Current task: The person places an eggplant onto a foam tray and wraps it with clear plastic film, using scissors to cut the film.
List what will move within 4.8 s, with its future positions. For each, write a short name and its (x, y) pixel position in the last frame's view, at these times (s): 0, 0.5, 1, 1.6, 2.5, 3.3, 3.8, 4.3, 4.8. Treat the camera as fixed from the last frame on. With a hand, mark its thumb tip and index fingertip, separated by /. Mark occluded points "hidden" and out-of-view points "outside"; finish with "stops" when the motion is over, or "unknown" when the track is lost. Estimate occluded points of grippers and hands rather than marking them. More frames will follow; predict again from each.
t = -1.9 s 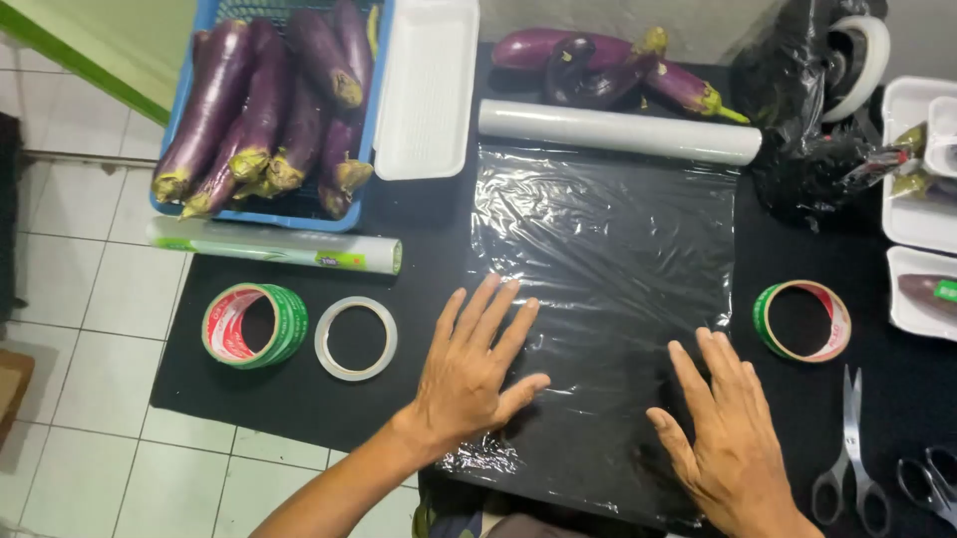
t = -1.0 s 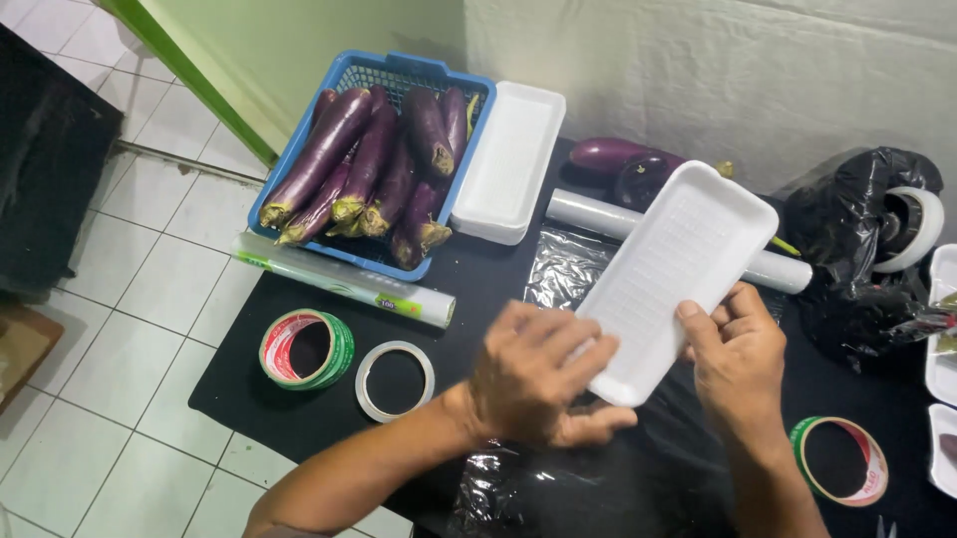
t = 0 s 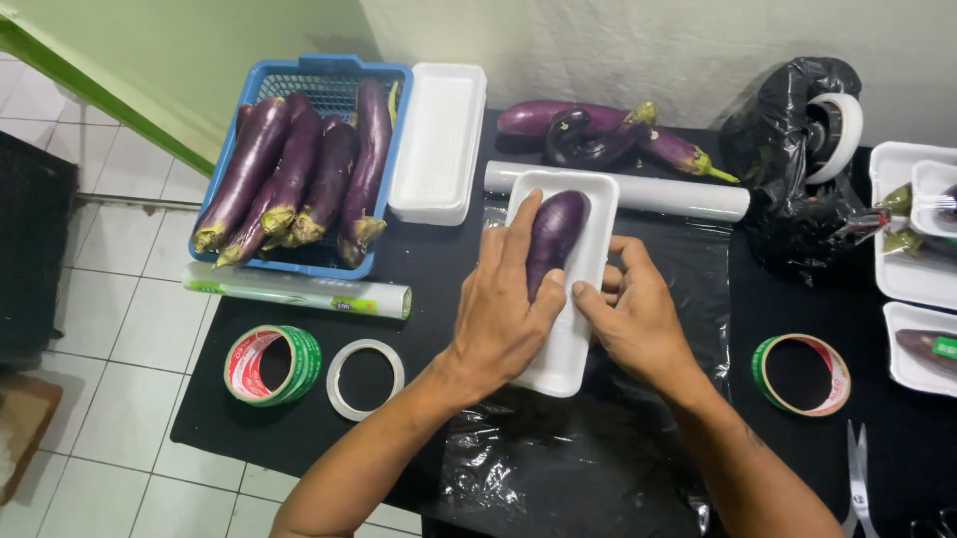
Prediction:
white foam tray: (556, 281) (548, 283) (520, 297) (529, 294) (409, 327) (351, 337) (427, 337) (379, 342) (344, 344)
short purple eggplant: (552, 248) (537, 272) (519, 289) (534, 299) (416, 333) (358, 342) (433, 343) (389, 348) (351, 344)
left hand: (556, 276)/(535, 195) (554, 277)/(488, 209) (473, 260)/(423, 230) (481, 260)/(487, 251) (383, 327)/(376, 293) (322, 341)/(317, 310) (411, 337)/(400, 307) (366, 340)/(347, 298) (305, 345)/(279, 311)
right hand: (579, 288)/(589, 250) (572, 277)/(564, 240) (540, 330)/(555, 294) (552, 341)/(577, 307) (446, 526)/(456, 514) (447, 522)/(462, 509) (440, 509)/(453, 519) (516, 477)/(512, 484) (588, 481)/(585, 493)

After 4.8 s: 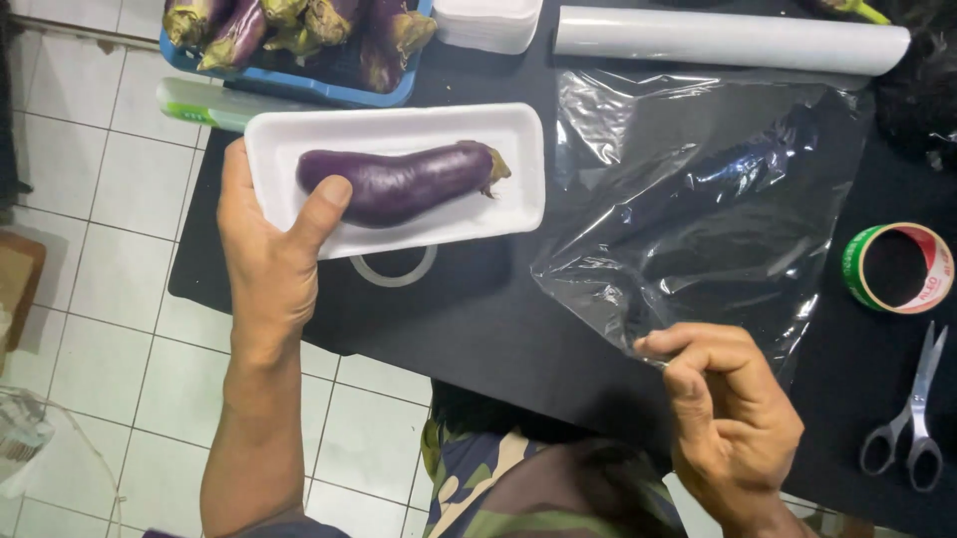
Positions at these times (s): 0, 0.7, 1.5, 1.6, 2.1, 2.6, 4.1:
white foam tray: (395, 179) (556, 283) (684, 254) stops
short purple eggplant: (401, 182) (552, 283) (676, 252) stops
roll of clear plastic film: (730, 40) (730, 40) (763, 28) (752, 26) (747, 26) (731, 35) (731, 35)
left hand: (339, 179)/(296, 137) (511, 274)/(476, 243) (442, 166)/(461, 155) (529, 113)/(571, 81) outside (520, 251)/(503, 213) (533, 311)/(509, 253)
right hand: (681, 365)/(670, 378) (705, 424)/(680, 429) (559, 389)/(563, 382) (550, 380)/(554, 375) (548, 355)/(547, 357) (533, 345)/(544, 360) (815, 347)/(809, 357)

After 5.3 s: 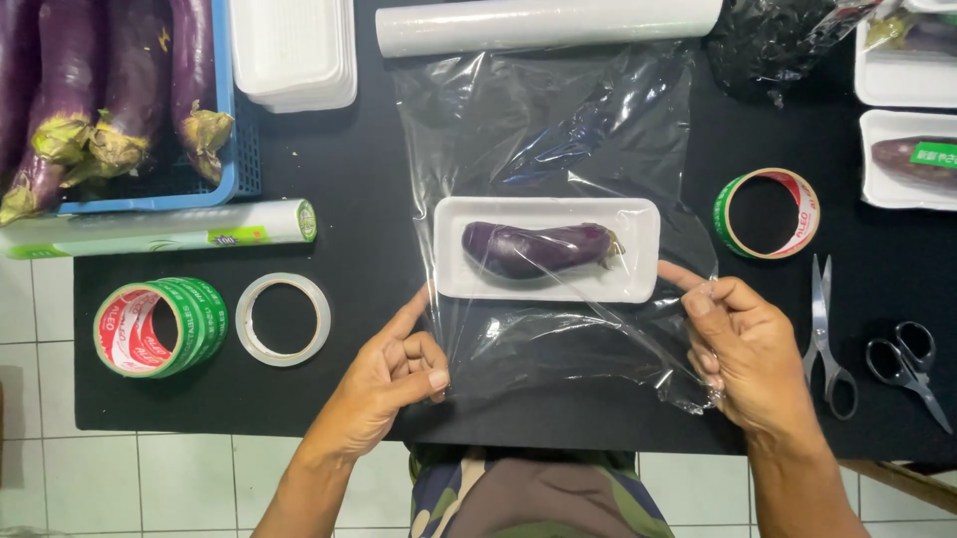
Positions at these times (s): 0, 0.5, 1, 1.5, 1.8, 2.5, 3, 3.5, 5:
left hand: (445, 373)/(431, 285) (409, 367)/(397, 299) (439, 357)/(432, 281) (397, 355)/(378, 270) (421, 332)/(395, 265) (370, 274)/(344, 208) (397, 360)/(380, 310) (408, 370)/(392, 322) (407, 383)/(394, 332)
right hand: (693, 292)/(703, 313) (704, 302)/(700, 318) (691, 292)/(688, 309) (729, 262)/(730, 285) (695, 277)/(692, 297) (734, 238)/(734, 254) (709, 297)/(710, 302) (688, 313)/(689, 314) (701, 374)/(712, 339)

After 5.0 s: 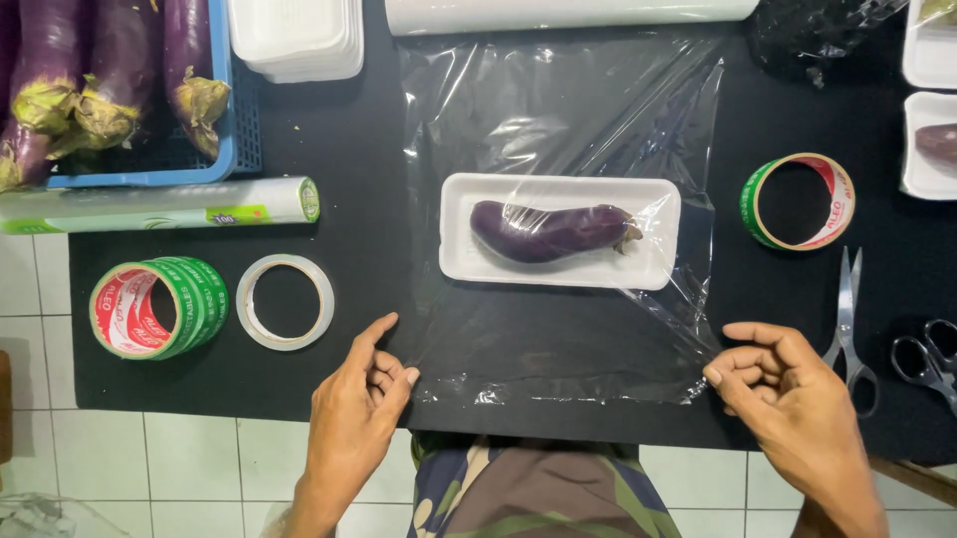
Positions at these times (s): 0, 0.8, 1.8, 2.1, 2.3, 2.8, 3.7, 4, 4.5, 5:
left hand: (411, 373)/(397, 320) (418, 48)/outside (424, 215)/(417, 164) (400, 342)/(387, 304) (408, 343)/(390, 303) (401, 347)/(384, 306) (420, 319)/(376, 285) (418, 317)/(372, 289) (428, 364)/(428, 372) (434, 349)/(464, 331)
right hand: (715, 370)/(728, 334) (716, 24)/outside (733, 244)/(734, 212) (713, 389)/(707, 391) (700, 378)/(698, 390) (691, 366)/(691, 371) (703, 370)/(689, 378) (743, 362)/(721, 375) (755, 372)/(734, 380) (779, 370)/(771, 390)

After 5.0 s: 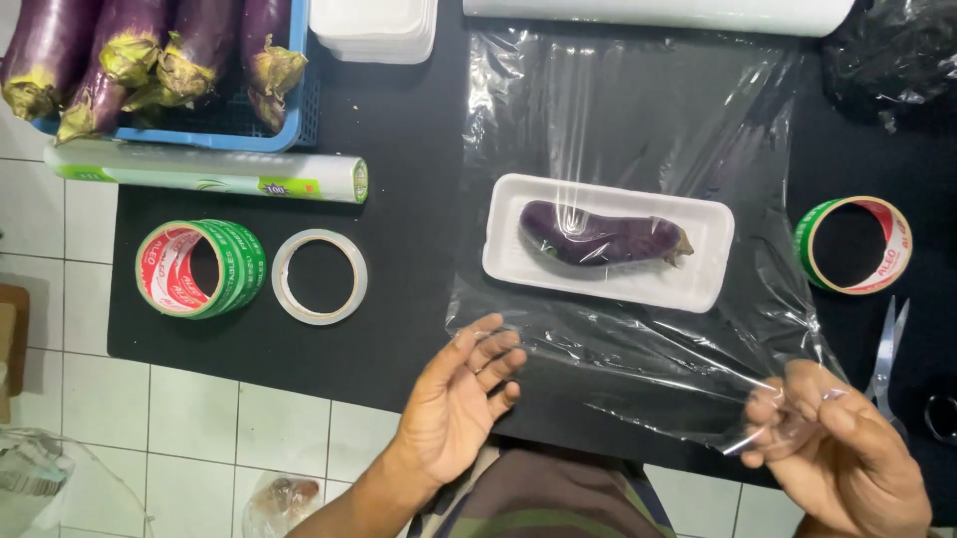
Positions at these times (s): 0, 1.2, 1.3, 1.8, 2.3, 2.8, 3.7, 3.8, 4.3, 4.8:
white foam tray: (607, 242) (607, 242) (607, 242) (607, 242) (607, 242) (607, 242) (607, 242) (607, 242) (615, 241) (638, 178)
short purple eggplant: (603, 238) (603, 238) (603, 238) (603, 238) (603, 238) (603, 238) (603, 238) (603, 238) (611, 228) (621, 150)
left hand: (468, 335)/(497, 321) (442, 316)/(452, 321) (440, 317)/(452, 325) (425, 339)/(446, 298) (428, 356)/(445, 314) (437, 356)/(446, 319) (488, 316)/(475, 270) (545, 319)/(532, 242) (498, 285)/(564, 177) (527, 192)/(560, 132)
right hand: (822, 400)/(809, 419) (786, 395)/(780, 412) (791, 396)/(784, 420) (836, 430)/(827, 440) (796, 440)/(785, 453) (758, 421)/(750, 441) (754, 387)/(795, 339) (714, 348)/(778, 266) (700, 315)/(693, 212) (720, 206)/(699, 160)

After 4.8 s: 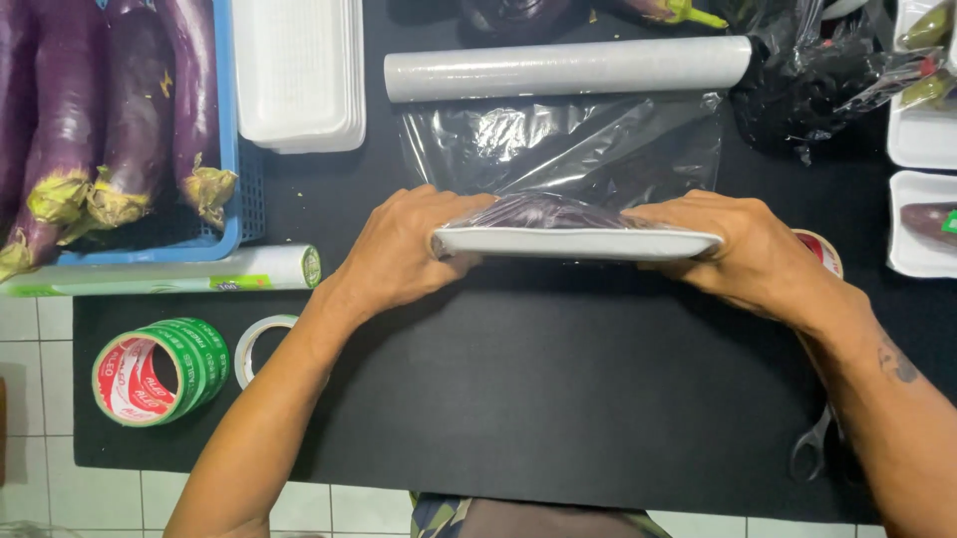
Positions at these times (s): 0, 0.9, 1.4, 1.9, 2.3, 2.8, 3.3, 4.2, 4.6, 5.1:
white foam tray: (576, 236) (583, 223) (579, 285) (561, 291) (562, 291) (560, 300) stops
short purple eggplant: (556, 212) (561, 203) (574, 265) (558, 276) (561, 274) (559, 285) (594, 293) stops
left hand: (473, 260)/(496, 203) (475, 278)/(498, 191) (518, 343)/(517, 250) (455, 359)/(434, 331) (471, 333)/(473, 352) (467, 334)/(465, 363) (595, 251)/(600, 222) (633, 71)/(662, 25) (635, 64)/(663, 22) (630, 70)/(660, 25)
right hand: (653, 257)/(627, 218) (674, 226)/(630, 202) (639, 353)/(638, 240) (698, 356)/(697, 343) (665, 333)/(661, 347) (659, 347)/(654, 370) (718, 217)/(732, 241) (758, 238)/(755, 222) (719, 203)/(713, 214) (699, 314)/(689, 322)

